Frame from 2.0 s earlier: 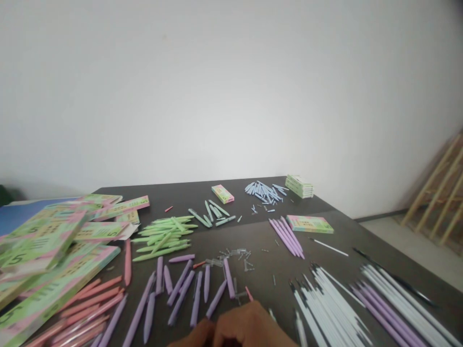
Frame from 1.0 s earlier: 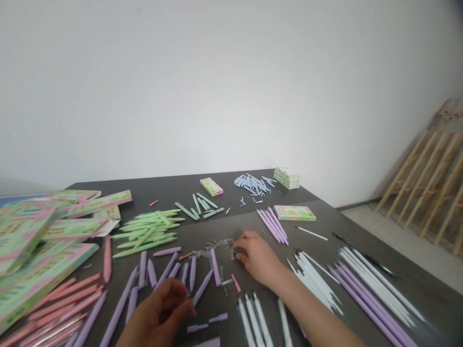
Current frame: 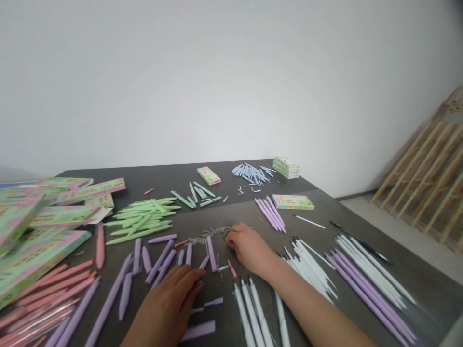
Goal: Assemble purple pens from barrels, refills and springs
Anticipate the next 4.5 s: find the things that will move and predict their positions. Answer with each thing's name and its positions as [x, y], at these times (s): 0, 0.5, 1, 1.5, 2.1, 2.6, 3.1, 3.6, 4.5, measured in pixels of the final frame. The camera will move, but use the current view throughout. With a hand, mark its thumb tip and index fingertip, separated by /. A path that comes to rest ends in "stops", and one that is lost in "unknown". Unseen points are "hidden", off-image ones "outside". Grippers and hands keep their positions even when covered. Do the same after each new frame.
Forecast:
small purple pen plunger: [196, 310] [196, 310] [196, 310] [196, 310] [196, 310] [196, 310] hidden hidden [190, 273]
left hand: [198, 287]/[207, 278] [196, 285]/[208, 268] [196, 291]/[210, 274] [194, 298]/[207, 277] [198, 291]/[209, 275] [203, 288]/[215, 284] [212, 305]/[219, 305] [207, 293]/[217, 296] [197, 280]/[199, 261]
right hand: [235, 245]/[228, 248] [232, 247]/[229, 251] [230, 248]/[229, 244] [238, 249]/[233, 251] [231, 252]/[221, 251] [226, 258]/[218, 263] [224, 251]/[221, 254] [215, 266]/[211, 266] [197, 277]/[195, 278]

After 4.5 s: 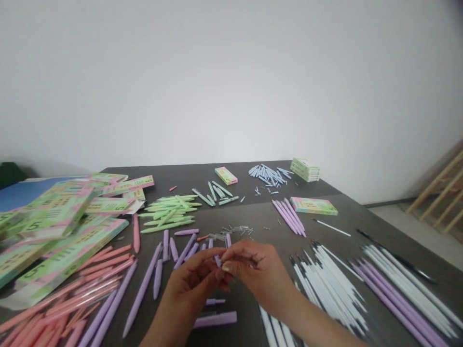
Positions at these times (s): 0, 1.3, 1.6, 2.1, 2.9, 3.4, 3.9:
small purple pen plunger: [218, 262] [214, 260] [218, 265] [218, 267] [218, 268] [201, 250] [205, 255]
clear plastic pen cap: hidden [226, 253] [224, 262] [224, 266] [225, 267] [235, 280] [230, 287]
left hand: [224, 270]/[224, 253] [209, 264]/[211, 268] [213, 270]/[215, 277] [214, 272]/[216, 273] [219, 275]/[222, 274] [196, 256]/[198, 257] [202, 258]/[203, 263]
right hand: [224, 267]/[223, 268] [234, 256]/[228, 257] [231, 263]/[223, 267] [228, 264]/[221, 269] [227, 261]/[226, 278] [240, 277]/[241, 278] [239, 282]/[238, 280]

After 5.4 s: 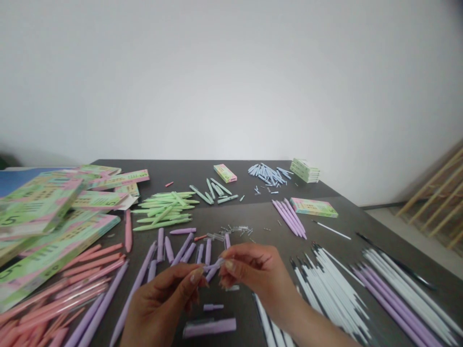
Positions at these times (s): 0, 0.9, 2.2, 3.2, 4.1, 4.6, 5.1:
small purple pen plunger: [209, 268] [208, 270] [210, 277] [191, 246] [196, 251] stops
clear plastic pen cap: [219, 262] [220, 263] [220, 275] [230, 300] [228, 296] stops
left hand: [202, 272]/[202, 289] [201, 274]/[203, 283] [210, 283]/[214, 285] [184, 253]/[185, 255] [194, 252]/[194, 258] stops
right hand: [226, 264]/[221, 263] [238, 260]/[223, 270] [226, 268]/[229, 292] [236, 304]/[233, 295] [240, 232]/[237, 231] [238, 230]/[238, 226] [236, 226]/[236, 227]

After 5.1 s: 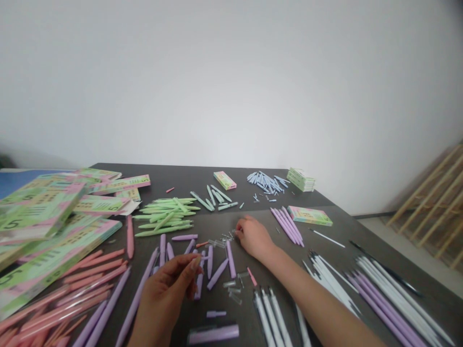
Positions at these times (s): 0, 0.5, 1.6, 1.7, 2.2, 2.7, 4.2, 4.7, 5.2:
small purple pen plunger: [204, 257] [213, 269] [213, 270] [212, 269] [216, 276] [219, 278] [206, 260] [202, 257] [196, 253]
clear plastic pen cap: [234, 232] [225, 264] [223, 267] [222, 267] [223, 274] [227, 277] [235, 305] [236, 299] [236, 299]
left hand: [202, 260]/[202, 261] [206, 272]/[209, 276] [204, 273]/[207, 283] [204, 274]/[207, 281] [211, 277]/[214, 288] [215, 280]/[217, 287] [202, 265]/[202, 269] [198, 259]/[199, 267] [192, 255]/[194, 263]
right hand: [238, 233]/[237, 234] [232, 261]/[231, 262] [233, 262]/[222, 268] [233, 261]/[222, 268] [229, 276]/[216, 284] [229, 276]/[222, 295] [243, 312]/[242, 312] [249, 258]/[244, 265] [221, 243]/[214, 241]

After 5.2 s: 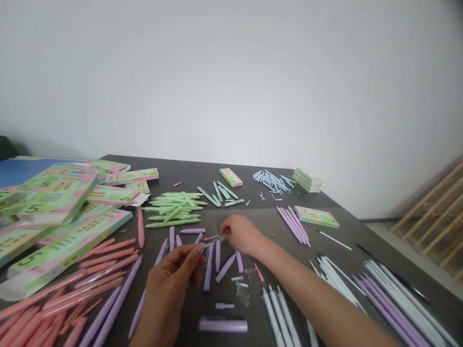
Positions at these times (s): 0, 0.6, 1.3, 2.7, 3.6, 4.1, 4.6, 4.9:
small purple pen plunger: [207, 246] [207, 246] [225, 265] [228, 263] [229, 267] [233, 272] [234, 273] [237, 275]
clear plastic pen cap: [220, 237] [218, 237] [243, 258] [240, 260] [240, 265] [239, 272] [241, 274] [243, 274]
left hand: [204, 248]/[205, 255] [204, 248]/[204, 252] [223, 267]/[225, 279] [225, 266]/[225, 279] [224, 268]/[225, 281] [229, 273]/[231, 284] [231, 274]/[233, 287] [234, 276]/[235, 286]
right hand: [228, 238]/[221, 235] [220, 242]/[218, 242] [249, 260]/[241, 259] [245, 261]/[245, 262] [245, 262]/[243, 265] [241, 271]/[237, 278] [243, 271]/[241, 281] [246, 267]/[245, 287]

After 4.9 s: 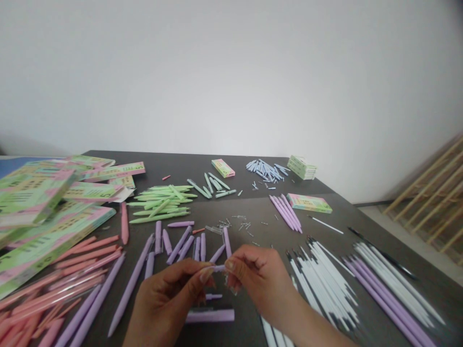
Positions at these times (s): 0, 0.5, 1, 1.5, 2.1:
small purple pen plunger: [217, 269] [196, 245] [196, 245] [189, 240] [188, 240]
clear plastic pen cap: [224, 268] [229, 296] stops
left hand: [213, 271]/[216, 280] [192, 252]/[192, 262] [192, 250]/[194, 260] [185, 245]/[187, 258] [186, 245]/[188, 256]
right hand: [228, 260]/[227, 280] [238, 301]/[233, 306] [237, 301]/[235, 302] [244, 258]/[236, 262] [219, 234]/[214, 231]

